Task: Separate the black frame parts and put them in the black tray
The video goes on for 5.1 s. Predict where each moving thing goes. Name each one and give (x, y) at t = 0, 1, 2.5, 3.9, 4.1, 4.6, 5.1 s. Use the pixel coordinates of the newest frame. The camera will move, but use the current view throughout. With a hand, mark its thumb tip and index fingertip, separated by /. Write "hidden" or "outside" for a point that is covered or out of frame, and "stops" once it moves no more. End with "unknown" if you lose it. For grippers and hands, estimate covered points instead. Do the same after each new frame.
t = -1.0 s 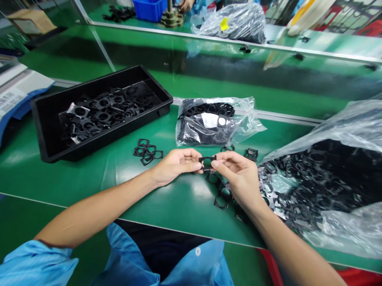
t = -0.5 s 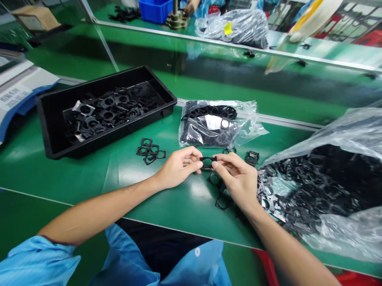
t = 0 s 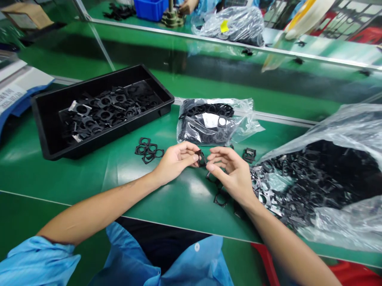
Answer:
black plastic frame part: (201, 158) (206, 161) (205, 162) stops
left hand: (203, 157)/(199, 152) (205, 161)/(201, 156) (205, 160)/(200, 157) (203, 162)/(204, 161) (202, 162)/(205, 161) (202, 163)/(203, 165) (202, 161)/(199, 165)
right hand: (204, 164)/(209, 153) (209, 161)/(206, 167) (207, 160)/(208, 168) (204, 166)/(206, 165) (204, 168)/(207, 169) (205, 168)/(208, 173) (204, 167)/(206, 171)

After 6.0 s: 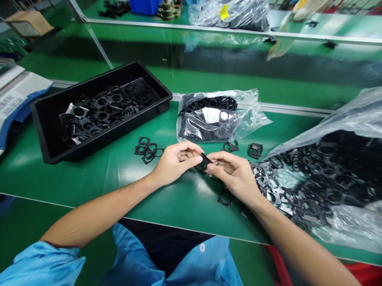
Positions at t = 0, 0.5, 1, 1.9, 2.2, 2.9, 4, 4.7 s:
black plastic frame part: (204, 162) (208, 160) (206, 160) (114, 104) hidden hidden hidden hidden
black plastic frame part: hidden hidden hidden (203, 164) (202, 163) (206, 154) (205, 158) (205, 158)
small black ring insert: hidden hidden hidden hidden (148, 149) (200, 145) (202, 156) (203, 156)
left hand: (204, 157)/(202, 154) (203, 164)/(208, 163) (200, 159)/(202, 160) (115, 107)/(123, 99) (151, 146)/(156, 141) (209, 145)/(199, 142) (205, 151)/(195, 152) (204, 152)/(194, 153)
right hand: (203, 164)/(204, 161) (209, 157)/(212, 155) (211, 161)/(211, 163) (204, 166)/(204, 157) (206, 165)/(203, 160) (209, 159)/(212, 151) (205, 164)/(208, 157) (206, 164)/(209, 157)

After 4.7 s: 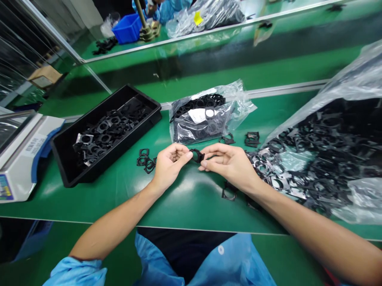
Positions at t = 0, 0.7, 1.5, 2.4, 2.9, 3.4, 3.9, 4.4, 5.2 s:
left hand: (195, 151)/(188, 154) (194, 152)/(188, 154) (193, 156)/(190, 154) (193, 156)/(191, 157) (193, 157)/(190, 157) (192, 157)/(196, 154) (192, 157)/(194, 156) (196, 163)/(199, 163) (195, 164)/(199, 164)
right hand: (198, 162)/(202, 155) (197, 162)/(203, 155) (198, 159)/(203, 159) (200, 159)/(203, 160) (199, 159)/(207, 156) (203, 155)/(208, 148) (204, 159)/(202, 162) (210, 154)/(204, 157) (209, 154)/(204, 157)

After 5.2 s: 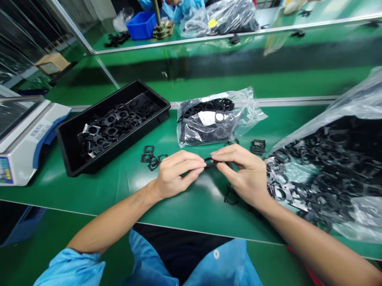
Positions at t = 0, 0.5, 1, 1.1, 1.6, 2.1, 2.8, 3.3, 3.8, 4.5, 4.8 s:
black plastic frame part: (209, 162) (210, 162) (206, 162) (206, 162) (206, 161) (208, 164) (208, 161) (208, 161) (207, 161) (203, 158) (204, 159)
left hand: (202, 166)/(206, 166) (203, 166)/(206, 165) (199, 159)/(202, 160) (200, 160)/(202, 160) (204, 159)/(200, 156) (207, 168)/(203, 165) (204, 162)/(204, 158) (206, 161)/(203, 158) (205, 159)/(199, 159) (204, 155)/(197, 154) (203, 155)/(196, 154)
right hand: (216, 158)/(211, 160) (216, 158)/(211, 161) (211, 162)/(213, 166) (210, 161)/(215, 165) (206, 160)/(215, 162) (209, 160)/(216, 161) (209, 159)/(216, 158) (209, 159)/(217, 159) (206, 158)/(214, 159) (203, 161)/(206, 158) (206, 159)/(207, 166)

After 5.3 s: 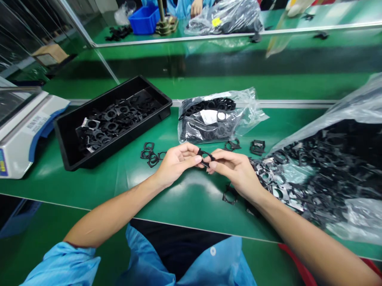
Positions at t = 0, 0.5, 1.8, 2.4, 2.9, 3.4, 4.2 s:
left hand: (206, 156)/(198, 155) (205, 159)/(204, 156) (207, 168)/(202, 163) (207, 162)/(201, 158) (205, 158)/(201, 155) (204, 163)/(199, 159) (202, 166)/(203, 160)

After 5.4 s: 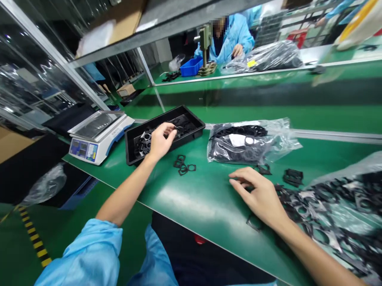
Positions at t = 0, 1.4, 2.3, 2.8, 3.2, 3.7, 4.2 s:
small black ring insert: (192, 168) (215, 168) (217, 163) (220, 168) (225, 172) stops
black plastic frame part: hidden (270, 195) (226, 179) (227, 176) (227, 179) stops
left hand: (176, 131)/(176, 129) (218, 171)/(220, 174) (220, 163)/(221, 160) (220, 170)/(221, 169) (223, 174)/(225, 173) (223, 174)/(221, 176) (223, 173)/(221, 175)
right hand: (232, 178)/(229, 180) (273, 199)/(261, 185) (230, 178)/(227, 181) (228, 174)/(232, 178) (226, 177)/(230, 180) (228, 175)/(233, 179) (227, 179)/(230, 181)

